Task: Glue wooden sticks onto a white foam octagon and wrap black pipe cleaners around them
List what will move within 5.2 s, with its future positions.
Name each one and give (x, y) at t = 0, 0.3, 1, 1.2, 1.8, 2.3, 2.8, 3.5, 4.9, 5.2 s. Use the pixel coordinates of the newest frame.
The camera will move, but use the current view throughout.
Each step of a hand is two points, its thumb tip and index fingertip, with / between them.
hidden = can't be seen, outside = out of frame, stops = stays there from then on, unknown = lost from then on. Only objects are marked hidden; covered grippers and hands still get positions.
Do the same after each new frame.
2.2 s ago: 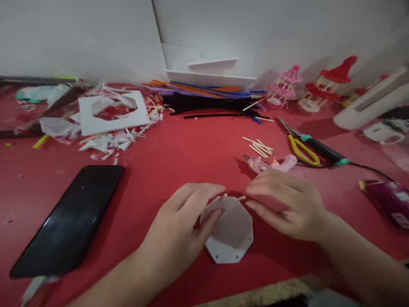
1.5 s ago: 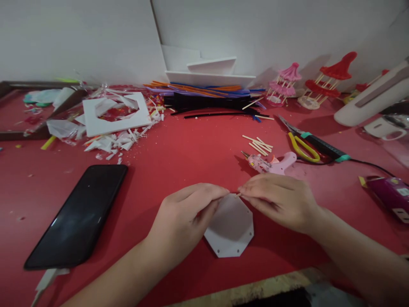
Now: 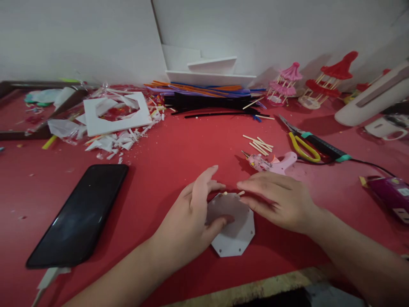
white foam octagon with glued sticks: (231, 224) (230, 225) (232, 225) (232, 224) (232, 225) (232, 225) (233, 225) (233, 225) (226, 216) (226, 200)
left hand: (224, 213)/(220, 169) (221, 204)/(220, 172) (226, 209)/(227, 199) (227, 209)/(228, 199) (227, 209)/(227, 202) (227, 210)/(226, 203) (226, 212)/(229, 199) (228, 213)/(230, 189) (220, 209)/(216, 191) (219, 202)/(216, 175)
right hand: (244, 199)/(239, 190) (251, 201)/(244, 199) (251, 205)/(244, 201) (252, 202)/(245, 202) (251, 203)/(245, 199) (252, 202)/(245, 199) (252, 203)/(244, 197) (255, 204)/(247, 198) (238, 221)/(247, 199) (242, 194)/(250, 196)

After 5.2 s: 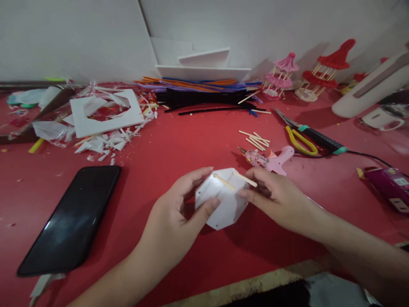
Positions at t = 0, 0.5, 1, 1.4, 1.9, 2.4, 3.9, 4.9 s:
white foam octagon with glued sticks: (222, 198) (236, 182) (231, 172) stops
left hand: (215, 200)/(211, 173) (213, 218)/(215, 171) (189, 186)/(205, 172) (189, 189)/(214, 186) (191, 192)/(216, 186) (192, 194)/(217, 187) (194, 197)/(216, 193) (197, 204)/(224, 190)
right hand: (239, 192)/(247, 193) (260, 187)/(258, 183) (256, 183)/(253, 193) (255, 183)/(256, 195) (256, 183)/(259, 196) (257, 182)/(257, 195) (258, 182)/(259, 195) (257, 181)/(262, 196)

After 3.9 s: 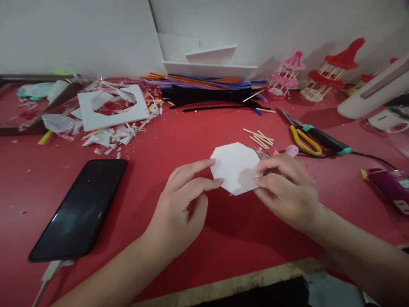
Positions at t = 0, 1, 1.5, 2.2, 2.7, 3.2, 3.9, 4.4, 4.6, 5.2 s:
white foam octagon with glued sticks: (235, 168) (236, 167) (235, 168) (235, 166) (235, 166) (236, 166) (236, 166) (236, 165) (235, 166) (227, 207)
left hand: (198, 192)/(220, 188) (201, 198)/(228, 185) (201, 196)/(227, 188) (201, 197)/(226, 187) (202, 198)/(228, 186) (202, 200)/(230, 187) (204, 202)/(231, 186) (204, 201)/(231, 186) (203, 202)/(231, 184) (209, 182)/(211, 173)
right hand: (261, 179)/(262, 191) (261, 178)/(265, 192) (262, 179)/(265, 192) (262, 178)/(264, 192) (263, 178)/(263, 190) (263, 176)/(263, 187) (265, 176)/(260, 185) (264, 176)/(254, 181) (264, 176)/(254, 179) (239, 191)/(239, 184)

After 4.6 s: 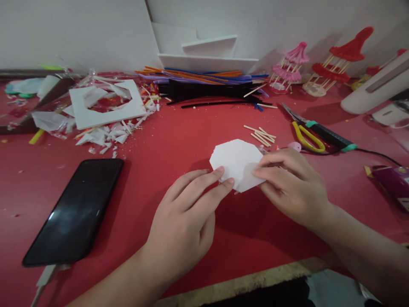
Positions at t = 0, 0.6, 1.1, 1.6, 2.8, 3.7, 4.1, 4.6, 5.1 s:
white foam octagon with glued sticks: (236, 165) (228, 207) (231, 220) (229, 220) (227, 210) (225, 192) (229, 203) (235, 212) (235, 212)
left hand: (203, 202)/(233, 183) (209, 181)/(211, 172) (223, 190)/(225, 174) (218, 193)/(222, 191) (228, 201)/(213, 170) (216, 210)/(212, 166) (218, 190)/(209, 164) (216, 191)/(222, 173) (233, 214)/(222, 163)
right hand: (266, 175)/(256, 178) (241, 190)/(241, 183) (239, 187)/(229, 180) (237, 186)/(229, 187) (241, 181)/(235, 181) (248, 172)/(248, 176) (244, 177)/(238, 178) (241, 178)/(232, 180) (240, 178)/(230, 180)

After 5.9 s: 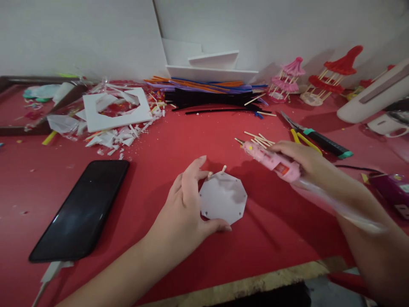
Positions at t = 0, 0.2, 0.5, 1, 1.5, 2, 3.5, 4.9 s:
white foam octagon with glued sticks: (223, 198) (215, 181) (198, 173) (210, 187) (211, 188) (211, 189) (203, 177) (197, 169)
pink hot glue gun: (276, 163) (282, 165) (296, 170) (288, 173) (285, 173) (285, 173) (288, 172) (294, 178)
left hand: (226, 222)/(205, 161) (218, 202)/(195, 155) (207, 181)/(196, 166) (217, 189)/(216, 179) (217, 192)/(216, 186) (216, 192)/(217, 186) (208, 180)/(206, 173) (205, 171)/(203, 159)

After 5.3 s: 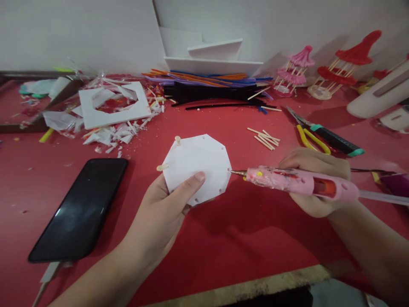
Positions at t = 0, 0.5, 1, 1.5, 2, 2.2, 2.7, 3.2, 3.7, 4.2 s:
white foam octagon with glued sticks: (197, 169) (197, 169) (196, 170) (197, 170) (198, 171) (196, 171) (209, 184) (219, 200) (222, 207) (224, 218)
pink hot glue gun: (303, 182) (302, 182) (300, 182) (297, 182) (276, 166) (254, 172) (254, 177) stops
short wooden stick: hidden hidden hidden hidden hidden hidden (263, 141) (266, 139) (272, 150) (260, 170)
left hand: (206, 171)/(203, 158) (205, 171)/(203, 156) (205, 170)/(202, 156) (206, 174)/(198, 153) (209, 172)/(204, 164) (203, 170)/(202, 159) (215, 181)/(209, 165) (224, 199)/(224, 176) (219, 204)/(228, 184) (219, 213)/(233, 193)
right hand: (285, 181)/(283, 179) (284, 180)/(288, 181) (284, 180)/(288, 181) (284, 180)/(287, 182) (277, 169)/(274, 166) (273, 174)/(257, 161) (269, 145)/(267, 145) (266, 136)/(263, 135) (266, 167)/(285, 124) (266, 174)/(268, 150)

